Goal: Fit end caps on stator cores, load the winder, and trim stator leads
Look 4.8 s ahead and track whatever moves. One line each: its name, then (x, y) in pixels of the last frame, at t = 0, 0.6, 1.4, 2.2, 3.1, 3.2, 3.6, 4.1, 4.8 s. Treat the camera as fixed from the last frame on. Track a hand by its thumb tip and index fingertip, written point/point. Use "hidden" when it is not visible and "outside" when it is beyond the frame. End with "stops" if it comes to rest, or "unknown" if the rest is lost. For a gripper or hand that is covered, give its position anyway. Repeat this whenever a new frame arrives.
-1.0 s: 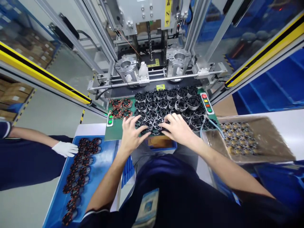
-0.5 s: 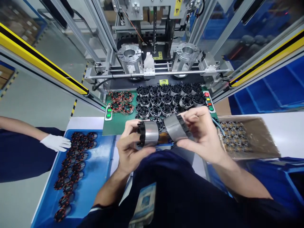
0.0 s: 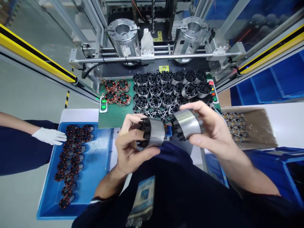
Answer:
unwound steel stator core with black end caps: (186, 124) (183, 121) (211, 31) (198, 14) (192, 26) stops
unwound steel stator core with black end caps: (152, 133) (163, 133) (158, 130) (141, 124) (145, 108) (144, 109) (113, 15) (121, 21) (119, 30)
left hand: (160, 152)/(149, 143) (172, 150)/(163, 140) (163, 138)/(155, 127) (139, 133)/(134, 120) (137, 110)/(151, 109) (139, 111)/(148, 105) (111, 106)/(101, 106) (116, 108)/(105, 100) (116, 102)/(108, 97)
right hand: (182, 142)/(182, 110) (178, 109)/(169, 111) (201, 49)/(205, 20) (193, 29)/(190, 17) (142, 106)/(146, 109) (145, 115)/(153, 109) (116, 32)/(107, 8) (123, 38)/(117, 22) (118, 44)/(110, 25)

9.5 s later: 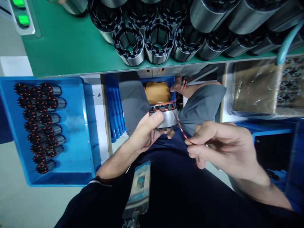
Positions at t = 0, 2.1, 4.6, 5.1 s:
copper-wound stator with leads: (163, 115) (169, 141) (176, 146) (103, 115)
left hand: (166, 117)/(173, 113) (188, 148)/(185, 126) (181, 156)/(188, 138) (95, 120)/(112, 108)
right hand: (186, 151)/(192, 149) (193, 145)/(190, 139) unknown

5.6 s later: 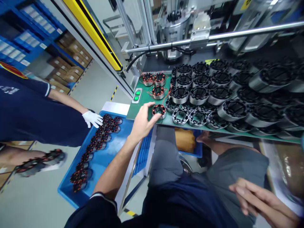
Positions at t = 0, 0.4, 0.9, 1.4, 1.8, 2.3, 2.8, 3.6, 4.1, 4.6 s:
copper-wound stator with leads: (158, 92) (154, 89) (186, 156) (196, 171) (197, 166) (191, 160) (208, 183) (202, 166) (200, 163) (197, 162)
left hand: (157, 112)/(153, 104) (163, 92)/(152, 87) (197, 189)/(190, 152) unknown
right hand: (236, 186)/(238, 202) (222, 186)/(223, 201) (225, 161)/(216, 146) (214, 184)/(210, 167) (247, 215)/(244, 216) (242, 216)/(228, 202) (219, 203)/(226, 191) (217, 201)/(219, 194) (214, 189)/(219, 191) (209, 194)/(211, 201)

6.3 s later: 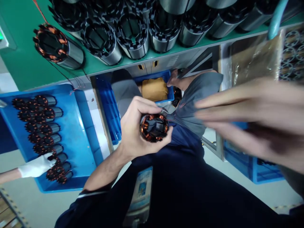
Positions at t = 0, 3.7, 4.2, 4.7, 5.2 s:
copper-wound stator with leads: (154, 127) (21, 51) (24, 50) stops
copper-wound stator with leads: hidden outside outside hidden (75, 141)
left hand: (180, 137)/(162, 113) (18, 49)/(16, 35) outside unknown

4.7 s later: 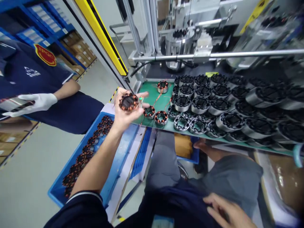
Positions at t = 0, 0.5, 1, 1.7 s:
copper-wound stator with leads: (129, 102) (192, 173) (198, 172) (216, 186)
left hand: (148, 111)/(134, 99) (201, 200)/(190, 156) (211, 215)/(203, 173) (229, 221)/(216, 175)
right hand: (205, 201)/(203, 198) (214, 185)/(206, 171) outside (224, 199)/(228, 189)

